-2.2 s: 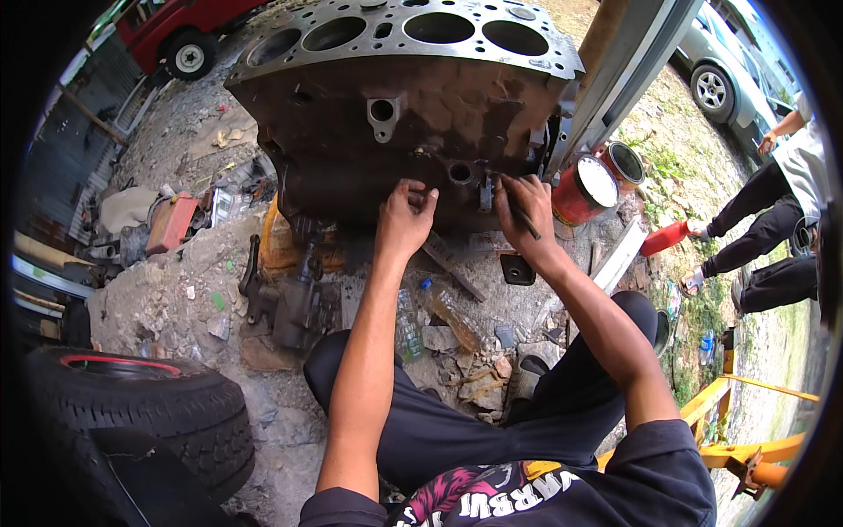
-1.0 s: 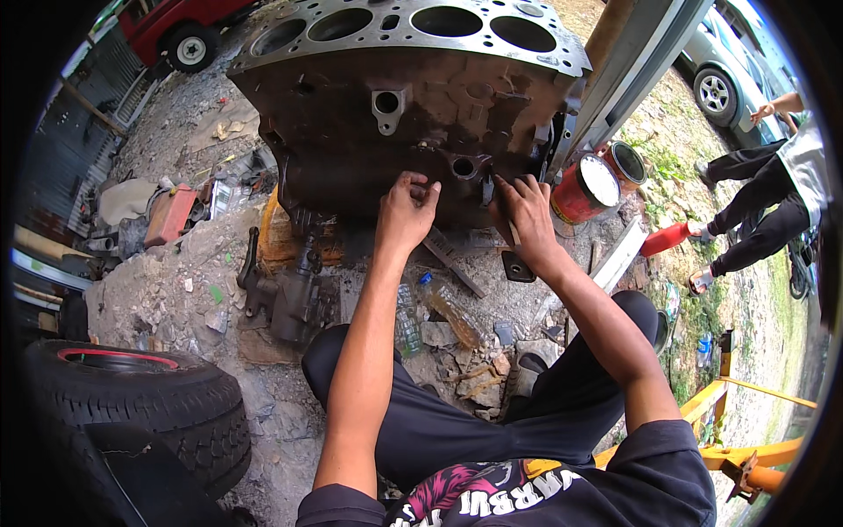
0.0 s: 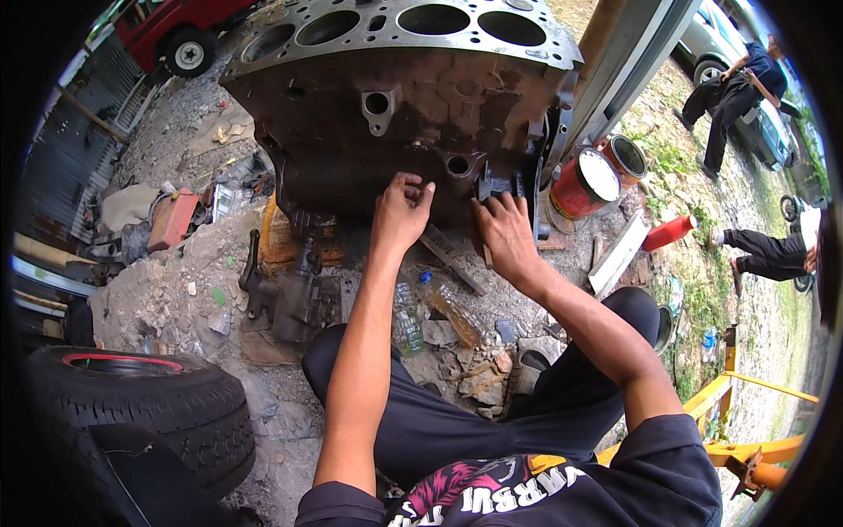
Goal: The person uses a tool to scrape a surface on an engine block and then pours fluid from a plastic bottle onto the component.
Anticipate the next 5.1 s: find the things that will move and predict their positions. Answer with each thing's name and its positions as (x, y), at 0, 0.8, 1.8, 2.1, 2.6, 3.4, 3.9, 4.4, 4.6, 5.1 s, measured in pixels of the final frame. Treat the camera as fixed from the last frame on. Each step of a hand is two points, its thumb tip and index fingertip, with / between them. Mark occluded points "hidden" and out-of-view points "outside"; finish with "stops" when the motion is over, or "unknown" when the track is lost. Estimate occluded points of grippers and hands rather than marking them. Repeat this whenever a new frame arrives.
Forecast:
dark slender scraping tool: (482, 235) (487, 220) (514, 213) (517, 210) (515, 207) (516, 207) (520, 202) (511, 208) stops
right hand: (480, 226)/(479, 202) (482, 216)/(485, 187) (503, 203)/(503, 173) (500, 206)/(502, 173) (508, 204)/(500, 170) (501, 202)/(499, 175) stops

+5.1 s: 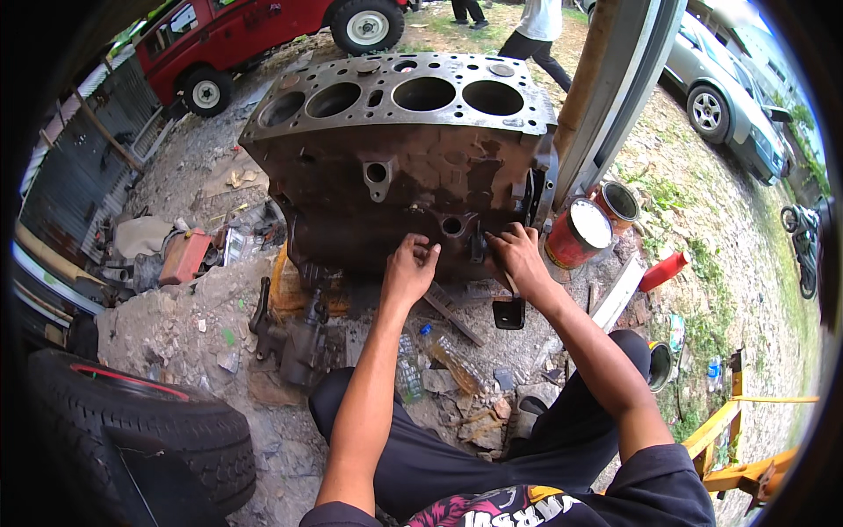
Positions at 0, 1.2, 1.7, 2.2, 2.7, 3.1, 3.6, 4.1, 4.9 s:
dark slender scraping tool: (502, 266) (499, 265) (508, 249) (504, 251) (502, 258) (512, 250) (498, 258) (513, 246) (516, 243)
right hand: (488, 261)/(486, 237) (487, 259)/(494, 252) (489, 240)/(495, 221) (486, 244)/(488, 234) (488, 246)/(495, 243) (491, 241)/(497, 234) (486, 243)/(491, 242) (490, 237)/(496, 234) (493, 236)/(498, 233)

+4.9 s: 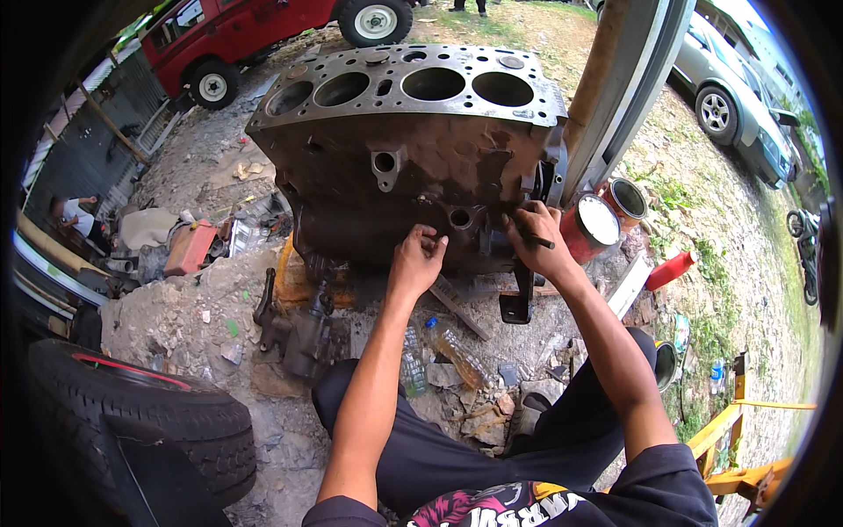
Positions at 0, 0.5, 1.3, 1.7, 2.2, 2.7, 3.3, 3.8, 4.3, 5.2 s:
dark slender scraping tool: (531, 236) (526, 239) (496, 255) (470, 258) (552, 216) (573, 196) (575, 200) (532, 216) (518, 245) (517, 261)
blue-capped plastic bottle of amber fluid: (458, 354) (458, 354) (458, 354) (458, 354) (458, 340) (459, 279) (474, 267) (472, 279) (457, 303) (452, 288)
left hand: (446, 238)/(433, 235) (449, 239)/(436, 235) (400, 307)/(386, 302) (430, 336)/(405, 325) (471, 340)/(427, 333) (436, 297)/(399, 254) (434, 273)/(410, 233) (436, 291)/(408, 258) (458, 312)/(427, 280) (464, 301)/(433, 274)
right hand: (508, 228)/(513, 224) (507, 231)/(514, 232) (465, 258)/(466, 259) (448, 259)/(453, 252) (513, 202)/(513, 201) (545, 173)/(538, 177) (548, 178)/(540, 183) (516, 211)/(518, 211) (499, 236)/(501, 233) (507, 253)/(509, 244)

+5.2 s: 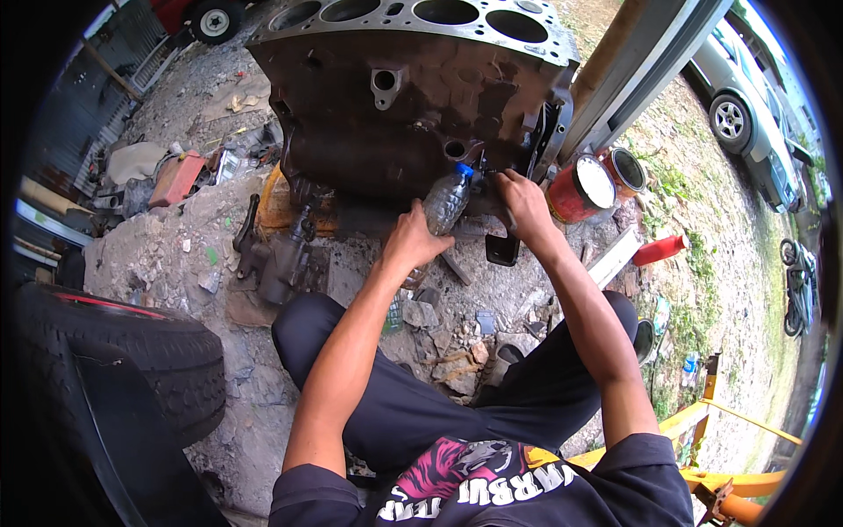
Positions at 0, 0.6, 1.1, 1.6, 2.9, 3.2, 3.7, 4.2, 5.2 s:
dark slender scraping tool: (504, 204) (504, 208) (508, 210) (515, 206) (560, 177) (564, 182) (531, 215) (526, 214) (513, 226)
blue-capped plastic bottle of amber fluid: (436, 217) (440, 216) (437, 216) (434, 216) (458, 240) (473, 235) (461, 236) (462, 242) (459, 223)
left hand: (447, 239)/(417, 208) (450, 241)/(419, 205) (450, 242)/(417, 205) (452, 242)/(417, 203) (472, 251)/(458, 239) (488, 242)/(475, 240) (486, 245)/(463, 242) (481, 255)/(465, 247) (475, 245)/(446, 213)
right hand: (495, 194)/(499, 186) (501, 198)/(503, 187) (503, 200)/(506, 187) (505, 192)/(509, 182) (539, 160)/(540, 152) (539, 167)/(541, 163) (523, 199)/(523, 191) (520, 209)/(519, 188) (518, 213)/(518, 199)

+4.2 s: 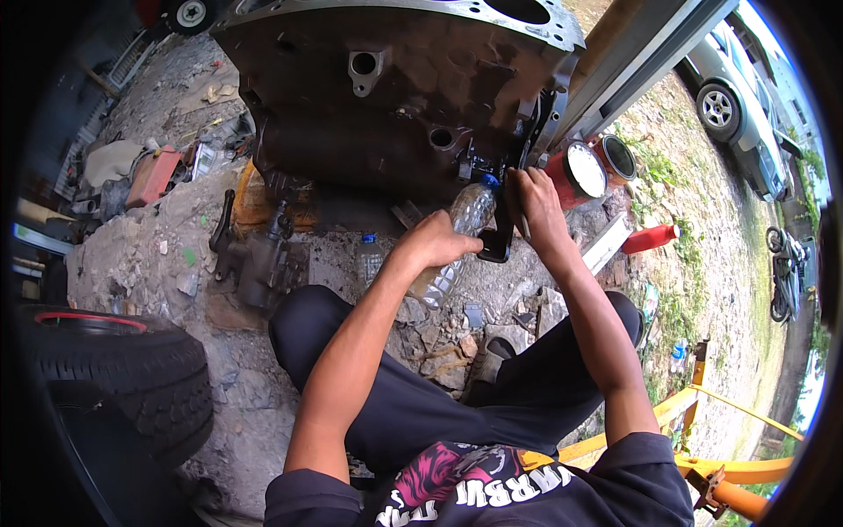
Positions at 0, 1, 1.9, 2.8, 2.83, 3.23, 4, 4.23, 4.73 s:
dark slender scraping tool: (518, 207) (504, 219) (564, 167) (505, 203) (497, 205) (498, 205) (511, 195) (507, 198) (502, 210)
blue-capped plastic bottle of amber fluid: (453, 241) (448, 222) (440, 218) (442, 208) (441, 207) (436, 209) stops
left hand: (470, 249)/(452, 241) (464, 239)/(432, 204) (453, 238)/(422, 202) (456, 231)/(426, 198) (455, 230)/(425, 197) (452, 230)/(423, 198) (451, 236)/(419, 198) (454, 239)/(416, 194) (450, 241)/(422, 201)
right hand: (512, 201)/(511, 179) (509, 205)/(509, 190) (538, 161)/(539, 158) (501, 206)/(507, 194) (501, 203)/(504, 190) (495, 199)/(507, 190) (500, 202)/(517, 189) (497, 198)/(512, 182) (498, 212)/(506, 189)

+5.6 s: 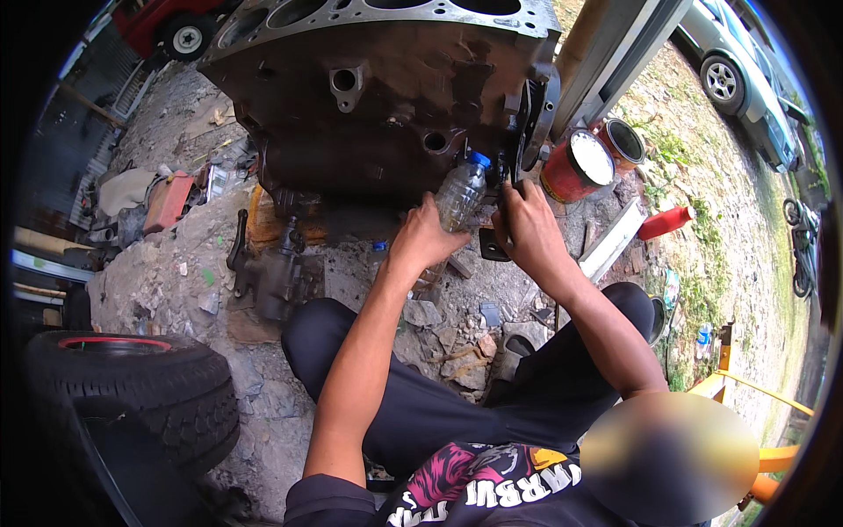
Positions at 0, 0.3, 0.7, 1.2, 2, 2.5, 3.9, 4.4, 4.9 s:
dark slender scraping tool: (504, 213) (501, 222) (511, 195) (500, 204) (496, 207) (487, 215) (505, 216) (500, 202) (502, 190)
blue-capped plastic bottle of amber fluid: (452, 212) (454, 213) (451, 204) (442, 211) (421, 206) (423, 206) (429, 208) (433, 205) (424, 207)
left hand: (463, 237)/(432, 204) (466, 240)/(428, 196) (464, 235)/(426, 191) (455, 230)/(420, 197) (438, 222)/(404, 194) (441, 221)/(409, 196) (446, 225)/(409, 193) (452, 227)/(412, 195) (443, 224)/(401, 189)
right hand: (503, 214)/(507, 186) (499, 224)/(505, 200) (504, 194)/(505, 164) (492, 208)/(490, 175) (485, 209)/(487, 179) (486, 219)/(483, 189) (499, 215)/(508, 185) (496, 202)/(509, 173) (490, 192)/(503, 161)

